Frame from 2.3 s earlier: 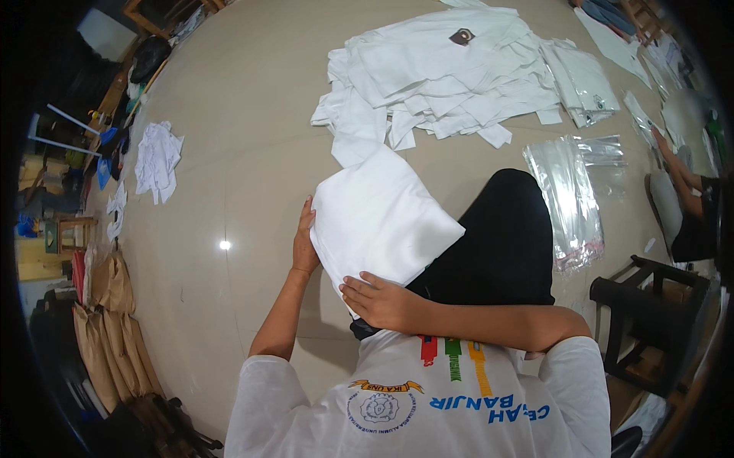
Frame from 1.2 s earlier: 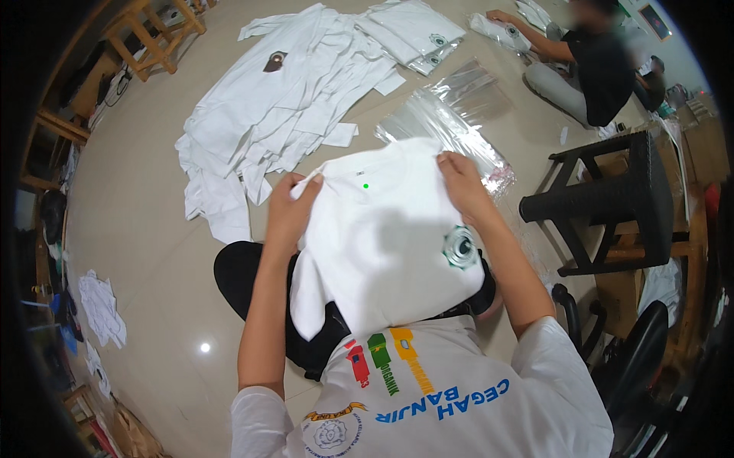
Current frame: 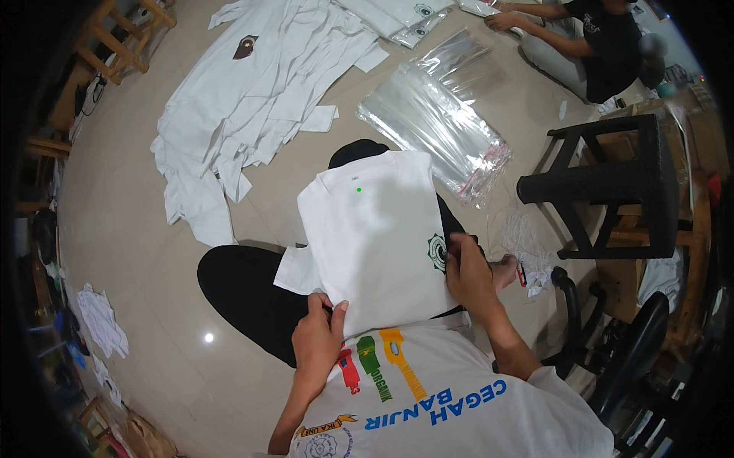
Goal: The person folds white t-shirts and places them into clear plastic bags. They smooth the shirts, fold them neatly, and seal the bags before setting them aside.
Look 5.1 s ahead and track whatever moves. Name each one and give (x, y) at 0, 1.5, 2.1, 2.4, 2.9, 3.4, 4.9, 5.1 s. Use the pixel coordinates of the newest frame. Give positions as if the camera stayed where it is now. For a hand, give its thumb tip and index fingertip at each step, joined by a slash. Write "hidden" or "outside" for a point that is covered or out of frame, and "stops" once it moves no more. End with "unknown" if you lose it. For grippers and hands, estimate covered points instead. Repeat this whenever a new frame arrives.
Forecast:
left hand: (341, 305)/(327, 307) (380, 263)/(352, 226) (310, 248)/(285, 232) (301, 250)/(286, 246) (332, 229)/(332, 227) (310, 214)/(319, 222) (321, 170)/(320, 175) (311, 176)/(303, 170)
right hand: (451, 247)/(457, 231) (414, 229)/(423, 200) (397, 215)/(415, 176) (389, 211)/(403, 176) (434, 205)/(437, 188) (429, 204)/(424, 213) (425, 162)/(425, 166) (430, 166)/(439, 158)

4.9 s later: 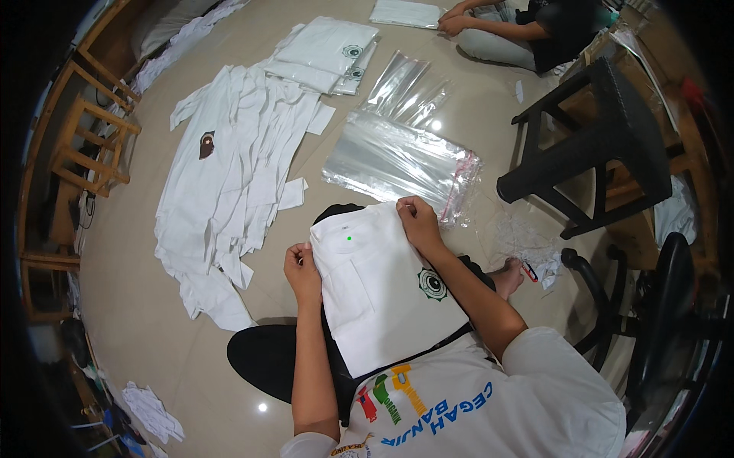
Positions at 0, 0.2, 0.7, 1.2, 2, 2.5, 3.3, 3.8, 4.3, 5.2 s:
clear plastic bag: (427, 223) (424, 217) (418, 203) (401, 167) (390, 161) (391, 158) (367, 164) (269, 246) (278, 271) (228, 352)
left hand: (306, 244)/(307, 248) (298, 252)/(291, 249) (290, 262)/(294, 241) (314, 276)/(321, 283) (321, 292)/(308, 284) (306, 290)/(298, 282) (316, 280)/(301, 264) (286, 267)/(292, 258) (281, 285)/(285, 284) (271, 327)/(264, 322)
right hand: (396, 205)/(398, 207) (400, 208)/(408, 196) (392, 220)/(391, 204) (442, 176)/(448, 172) (419, 132)/(425, 131) (452, 87)/(425, 113) (401, 108)/(375, 99) (294, 255)/(282, 205) (299, 274)/(296, 271) (295, 349)/(237, 322)

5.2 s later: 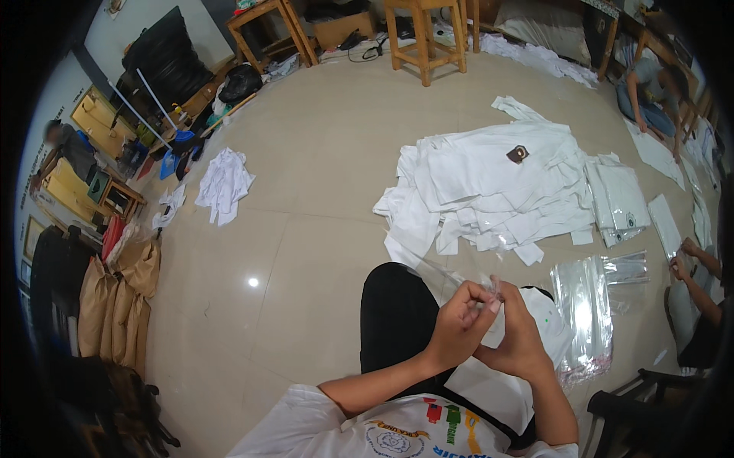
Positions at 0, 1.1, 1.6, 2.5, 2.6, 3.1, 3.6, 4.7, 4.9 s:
white t-shirt with green logo: (505, 369) (507, 368) (493, 365) (495, 355) (499, 353) (514, 367) (523, 371) (514, 377) (510, 373)
clear plastic bag: (450, 281) (413, 312) (444, 317) (444, 317) (444, 317) (444, 317) (446, 307) (564, 302) (575, 302)
left hand: (492, 309)/(492, 301) (387, 340)/(383, 332) (478, 333)/(466, 317) (499, 308)/(509, 302) (509, 307)/(517, 297) (541, 325)/(560, 325) (440, 327)/(437, 321) (535, 339)/(544, 319) (535, 324)/(541, 313)
right hand: (481, 335)/(493, 282) (530, 322)/(546, 296) (542, 372)/(536, 387) (561, 360)/(556, 347) (565, 356)/(565, 341) (552, 357)/(578, 339) (561, 354)/(577, 331) (553, 374)/(558, 344) (550, 370)/(555, 337)

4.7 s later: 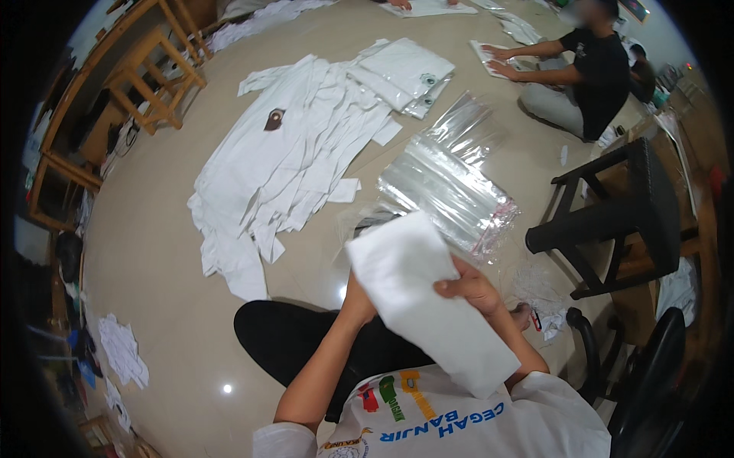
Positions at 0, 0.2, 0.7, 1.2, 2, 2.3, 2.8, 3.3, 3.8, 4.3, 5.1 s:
white t-shirt with green logo: (427, 298) (422, 299) (428, 303) (419, 285) (411, 282) (415, 286) (410, 274) (401, 261) (405, 259) (421, 273) (413, 274)
clear plastic bag: (373, 227) (385, 216) (371, 231) (395, 250) (412, 250) (416, 268) (412, 273) (408, 265) (416, 272) (426, 285) (403, 280)
left hand: (395, 267)/(389, 243) (381, 258)/(382, 240) (395, 249)/(404, 212) (424, 276)/(428, 240) (377, 267)/(392, 256) (392, 291)/(396, 279) (405, 314)/(402, 299) (418, 328)/(416, 318) (370, 280)/(368, 293) (360, 284)/(362, 266) (324, 289)/(363, 260)
right hand: (436, 287)/(423, 252) (429, 287)/(412, 250) (424, 290)/(418, 245) (433, 268)/(425, 252) (420, 254)/(416, 233) (420, 272)/(418, 261) (419, 277)/(427, 249) (422, 301)/(442, 261) (445, 285)/(453, 262) (469, 297)/(471, 287) (416, 297)/(406, 272)

